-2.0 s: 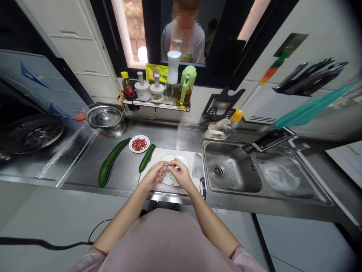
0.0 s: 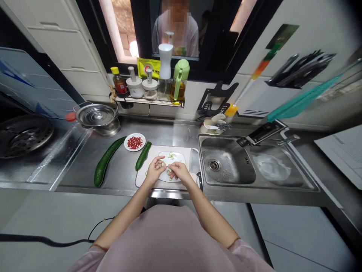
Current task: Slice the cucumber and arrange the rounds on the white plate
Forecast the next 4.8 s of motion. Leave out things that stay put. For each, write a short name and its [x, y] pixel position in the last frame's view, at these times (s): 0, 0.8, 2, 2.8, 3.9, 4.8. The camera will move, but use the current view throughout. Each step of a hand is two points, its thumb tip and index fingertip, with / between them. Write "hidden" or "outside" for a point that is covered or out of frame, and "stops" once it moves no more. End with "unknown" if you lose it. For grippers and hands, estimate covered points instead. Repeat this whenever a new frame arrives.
thin cucumber slice: [166, 168] [169, 174] [169, 174] [171, 175] stops
left hand: [167, 166]/[164, 157] [166, 174]/[167, 172] stops
right hand: [168, 165]/[170, 168] [171, 172]/[172, 172] [172, 172]/[172, 172] [176, 172]/[177, 171] [174, 173]/[177, 173] [177, 172]/[179, 174]

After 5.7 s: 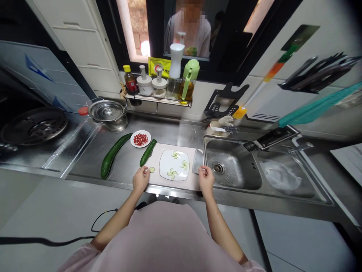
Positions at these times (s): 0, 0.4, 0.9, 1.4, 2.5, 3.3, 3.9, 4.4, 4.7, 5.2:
thin cucumber slice: [152, 169] [151, 169] [152, 169] [164, 160] stops
left hand: [148, 170]/[148, 169] [151, 171]/[150, 168] [152, 168]/[153, 167] [163, 157]/[161, 153] [166, 158]/[164, 155] [167, 158]/[164, 152] [164, 161]/[166, 155] [162, 160]/[166, 156] [163, 160]/[166, 156] [163, 160]/[164, 158]
right hand: [200, 168]/[200, 168] [200, 168]/[200, 168] [195, 168]/[195, 167] [172, 161]/[171, 160] [168, 161]/[166, 162] [167, 159]/[168, 163] [167, 162]/[168, 165] [167, 161]/[167, 163] [167, 162]/[168, 162] [167, 164]/[168, 164]

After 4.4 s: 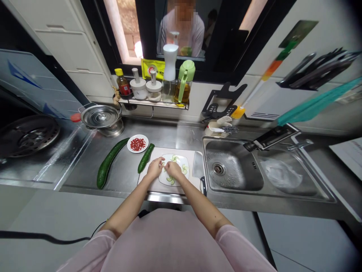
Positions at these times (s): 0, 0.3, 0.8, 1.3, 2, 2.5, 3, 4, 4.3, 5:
thin cucumber slice: hidden hidden hidden hidden hidden hidden [152, 176] [151, 176] [152, 176] [161, 164]
left hand: [161, 165]/[164, 160] [162, 165]/[165, 161] [162, 165]/[162, 163] [163, 165]/[163, 162] [161, 163]/[162, 162] [162, 165]/[164, 164] [151, 159]/[152, 157] [152, 177]/[151, 174] [152, 177]/[152, 175] [161, 162]/[159, 160]
right hand: [166, 166]/[166, 168] [166, 167]/[167, 167] [166, 169]/[167, 169] [166, 168]/[167, 169] [166, 168]/[166, 168] [165, 170]/[165, 168] [176, 162]/[175, 164] [185, 172]/[186, 174] [183, 173]/[184, 176] [172, 169]/[172, 165]

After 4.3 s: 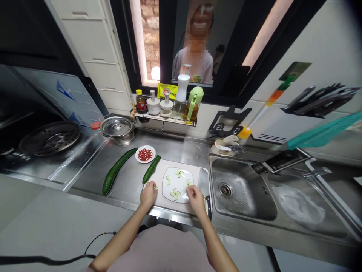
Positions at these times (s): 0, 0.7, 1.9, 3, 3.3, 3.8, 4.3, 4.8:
thin cucumber slice: [155, 188] [166, 176] [172, 179] [170, 175] [169, 176] [168, 175] stops
left hand: [155, 189]/[155, 187] [167, 173]/[164, 172] [170, 176]/[172, 177] [172, 178]/[169, 169] [171, 178]/[169, 169] [166, 175]/[164, 173] [163, 180]/[164, 179] [163, 179]/[164, 178]
right hand: [187, 188]/[188, 192] [176, 182]/[176, 178] [174, 176]/[174, 178] [172, 177]/[174, 180] [171, 176]/[173, 180] [169, 174]/[171, 176] [171, 177]/[169, 178] [171, 177]/[169, 178]

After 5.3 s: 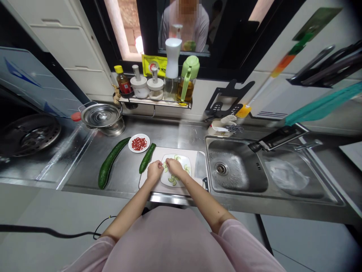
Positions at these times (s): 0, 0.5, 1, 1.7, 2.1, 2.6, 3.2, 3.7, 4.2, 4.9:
left hand: [160, 168]/[162, 166] [160, 168]/[162, 166] [160, 168]/[162, 166] [161, 167]/[162, 167] [164, 165]/[162, 165] [165, 165]/[162, 165] [164, 165]/[162, 166] [164, 165]/[162, 165] [164, 166]/[163, 165] [130, 149]/[126, 148]

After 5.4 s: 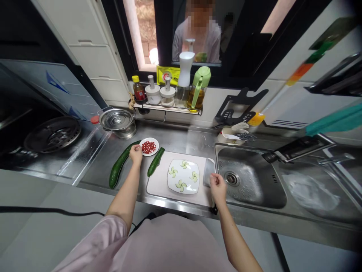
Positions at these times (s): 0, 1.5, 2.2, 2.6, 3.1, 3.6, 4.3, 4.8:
small red chili piece: hidden hidden [169, 153] [184, 163] [184, 164] [181, 161] [184, 164] [183, 165]
left hand: [140, 147]/[140, 146] [147, 145]/[148, 146] [168, 153]/[169, 153] [182, 165]/[183, 166] [182, 164]/[183, 165] [180, 162]/[181, 162] [182, 163]/[183, 164] [182, 163]/[183, 164]
right hand: [211, 176]/[211, 175] [210, 175]/[210, 176] [200, 167]/[199, 168] [187, 166]/[187, 166] stops

